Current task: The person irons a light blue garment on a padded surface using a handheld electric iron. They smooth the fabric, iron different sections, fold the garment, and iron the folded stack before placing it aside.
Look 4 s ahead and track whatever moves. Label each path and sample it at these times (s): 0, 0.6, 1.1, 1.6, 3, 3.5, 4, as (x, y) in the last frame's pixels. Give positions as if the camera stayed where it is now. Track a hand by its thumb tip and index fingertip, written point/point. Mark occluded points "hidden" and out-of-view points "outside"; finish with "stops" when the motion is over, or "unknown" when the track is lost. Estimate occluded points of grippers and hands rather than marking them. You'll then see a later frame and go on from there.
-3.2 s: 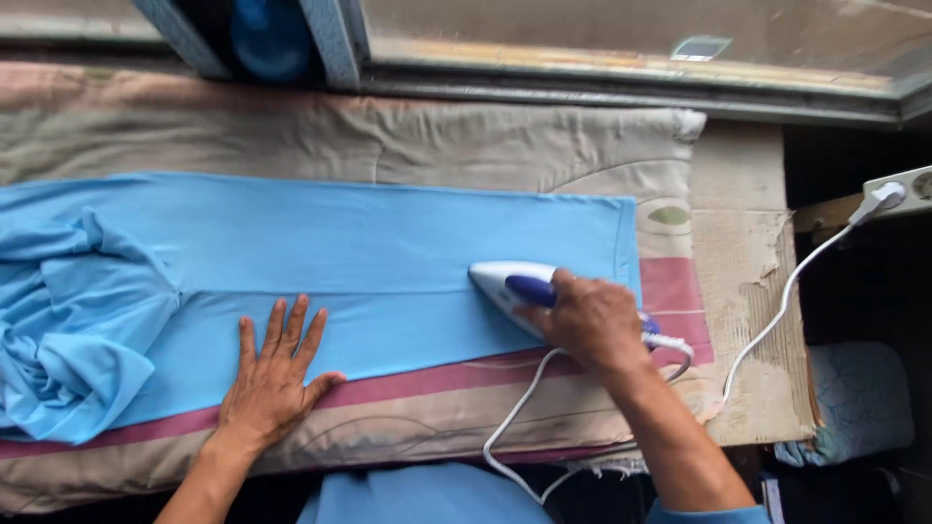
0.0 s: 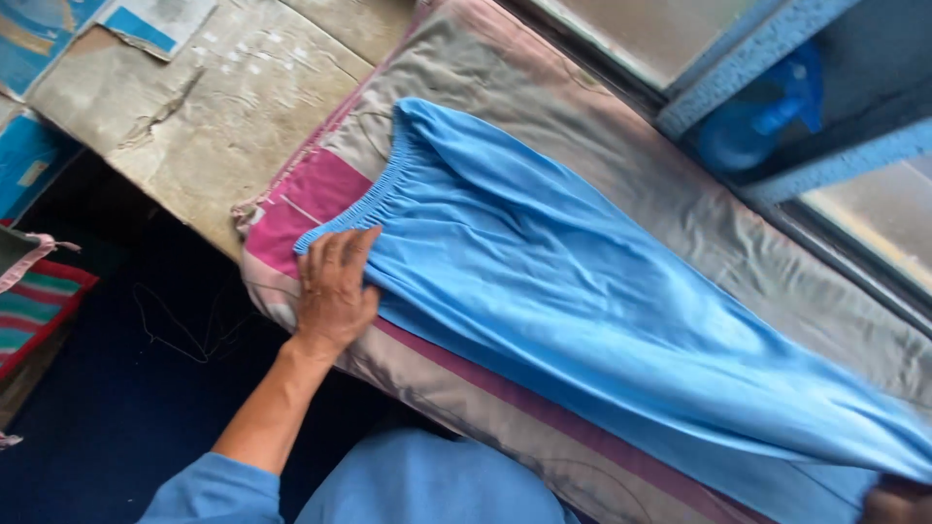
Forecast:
light blue trousers: (612, 313) (596, 324) (577, 313) (566, 308) (514, 323) (581, 334) (593, 350)
left hand: (363, 289)/(374, 231) (325, 292)/(333, 288) (371, 307)/(375, 273) (350, 303)/(351, 293) unknown

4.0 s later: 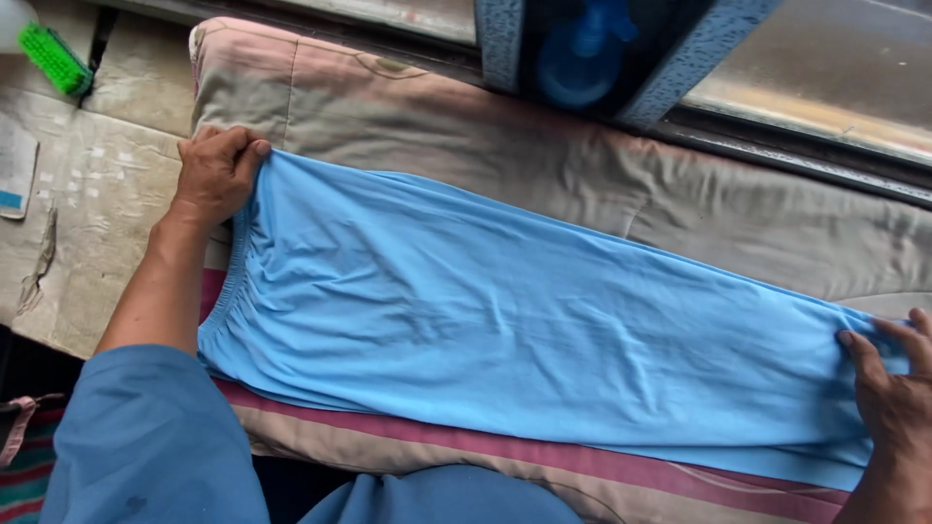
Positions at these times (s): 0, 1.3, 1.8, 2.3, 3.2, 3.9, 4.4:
light blue trousers: (539, 327) (531, 324) (533, 320) (582, 312) (635, 366) (646, 350) (562, 307)
left hand: (264, 145)/(258, 154) (574, 429)/(584, 419) (883, 356)/(851, 324) (883, 384)/(909, 374) outside (925, 375)/outside (895, 310)/outside
right hand: (857, 331)/(870, 327) outside (888, 450)/(903, 456) (907, 478)/outside (910, 463)/(918, 469) (917, 486)/(907, 501) outside

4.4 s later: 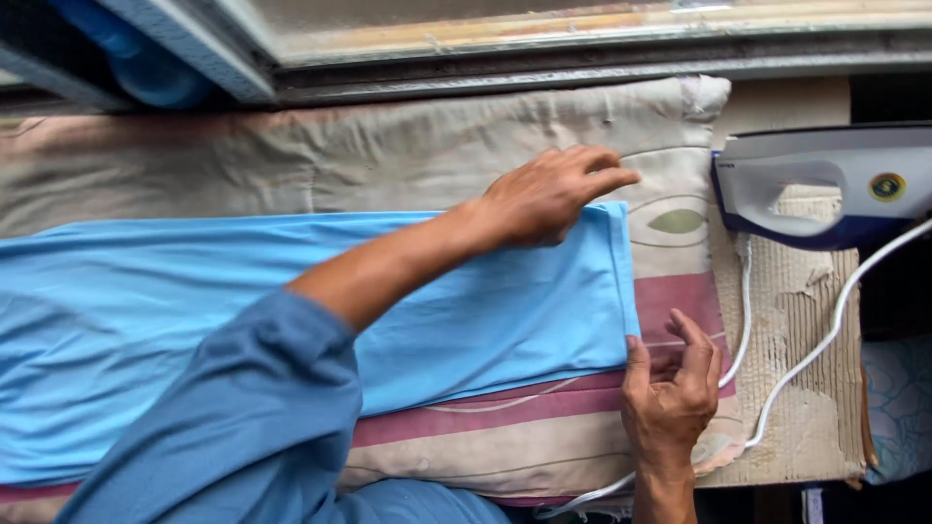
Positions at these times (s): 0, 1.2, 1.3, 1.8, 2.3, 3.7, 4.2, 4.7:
white and purple electric iron: (830, 186) (830, 186) (830, 186) (830, 186) (691, 201) (342, 322) (160, 313) (5, 295)
left hand: (566, 204)/(628, 181) (391, 427)/(401, 349) (392, 439)/(410, 362) (391, 437)/(401, 367) (233, 274)/(205, 207) (15, 269)/outside outside outside
right hand: (628, 334)/(663, 315) (501, 392)/(485, 368) (518, 390)/(500, 377) (754, 262)/(818, 264) (636, 226)/(708, 261) (334, 320)/(408, 320) (167, 318)/(229, 289) (19, 312)/(85, 274)

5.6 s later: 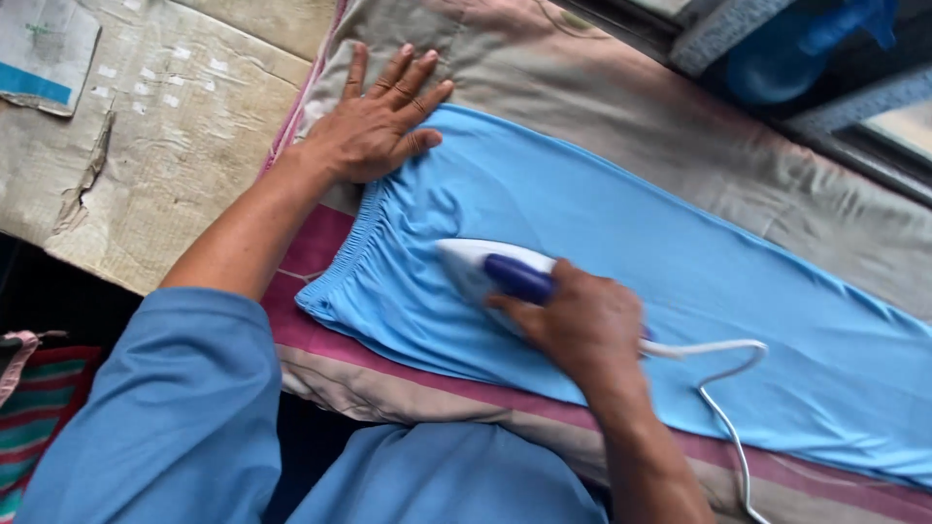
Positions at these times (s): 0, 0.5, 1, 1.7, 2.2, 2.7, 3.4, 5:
light blue trousers: (633, 298) (633, 298) (633, 298) (633, 298) (633, 298) (633, 298) (633, 298) (666, 291)
white and purple electric iron: (527, 288) (657, 321) (793, 399) outside outside outside outside hidden
left hand: (438, 136)/(452, 80) (509, 272)/(533, 204) (618, 414)/(645, 349) (678, 408)/(701, 349) (707, 276)/(693, 205) (715, 276)/(699, 207) (816, 474)/(846, 406) (761, 468)/(733, 340)
right hand: (487, 304)/(551, 295) (617, 314)/(670, 324) unknown

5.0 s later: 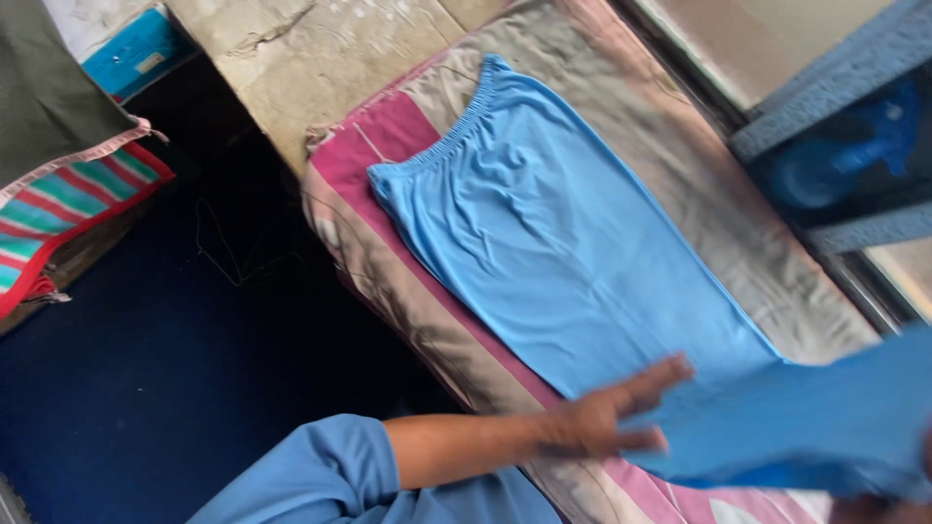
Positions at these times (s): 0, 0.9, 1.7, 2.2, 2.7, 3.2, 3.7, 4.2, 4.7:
light blue trousers: (641, 313) (538, 239) (530, 227) (621, 324) (623, 335) stops
white and purple electric iron: hidden outside outside outside outside outside outside outside (690, 396)
left hand: (654, 432)/(677, 357) (429, 176)/(431, 148) (594, 427)/(625, 401) outside (620, 303)/(640, 236) (606, 351)/(639, 282) (579, 347)/(618, 274) (608, 336)/(636, 258) (600, 311)/(619, 232)
right hand: (902, 379)/(885, 380) (659, 336)/(699, 323) (714, 269)/(719, 278) (833, 399)/(838, 404) (757, 449)/(805, 474) (778, 426)/(847, 452) outside outside (718, 373)/(737, 420)

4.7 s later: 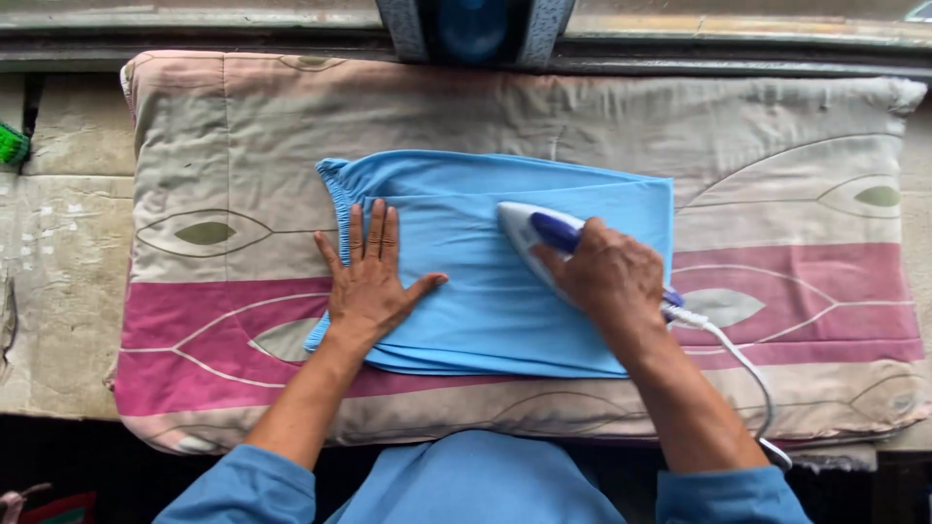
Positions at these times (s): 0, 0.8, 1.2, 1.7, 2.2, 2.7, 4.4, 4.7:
light blue trousers: (495, 265) (495, 265) (495, 265) (495, 265) (495, 265) (495, 265) (444, 236) (410, 245)
white and purple electric iron: (575, 255) (610, 246) (613, 297) (527, 330) (552, 258) (649, 343) (920, 253) (920, 253)
left hand: (441, 280)/(392, 211) (404, 256)/(394, 205) (398, 280)/(401, 228) (365, 252)/(388, 223) (377, 268)/(385, 227) (373, 265)/(384, 227) (523, 301)/(514, 270) (297, 336)/(338, 287)
right hand: (547, 242)/(599, 253) (569, 221)/(631, 243) (589, 294)/(655, 296) (501, 341)/(561, 330) (525, 230)/(579, 250) (625, 299)/(675, 325) unknown

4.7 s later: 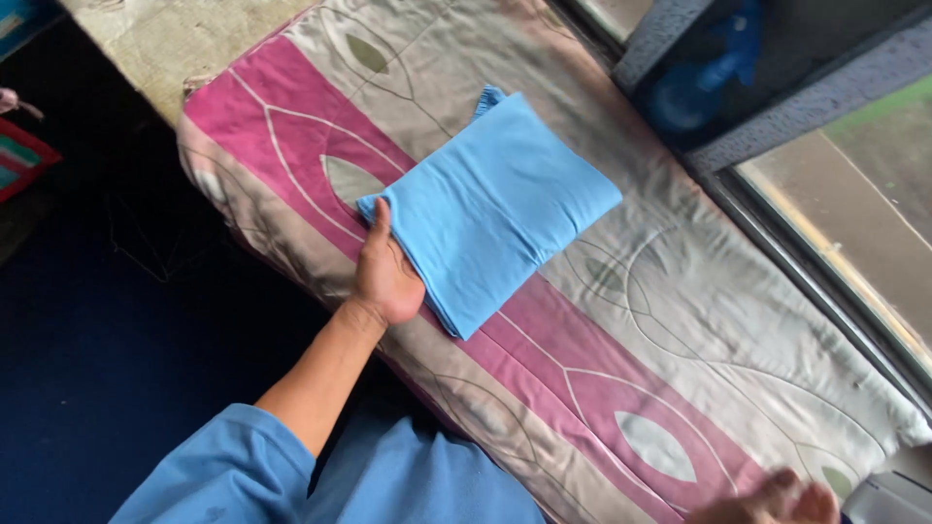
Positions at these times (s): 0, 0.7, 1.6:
light blue trousers: (492, 211) (534, 298) (525, 316)
left hand: (380, 191)/(425, 189) (441, 334)/(431, 356) (450, 323)/(422, 298)
right hand: (763, 459)/(807, 471) (671, 322)/(674, 327) (607, 249)/(621, 253)

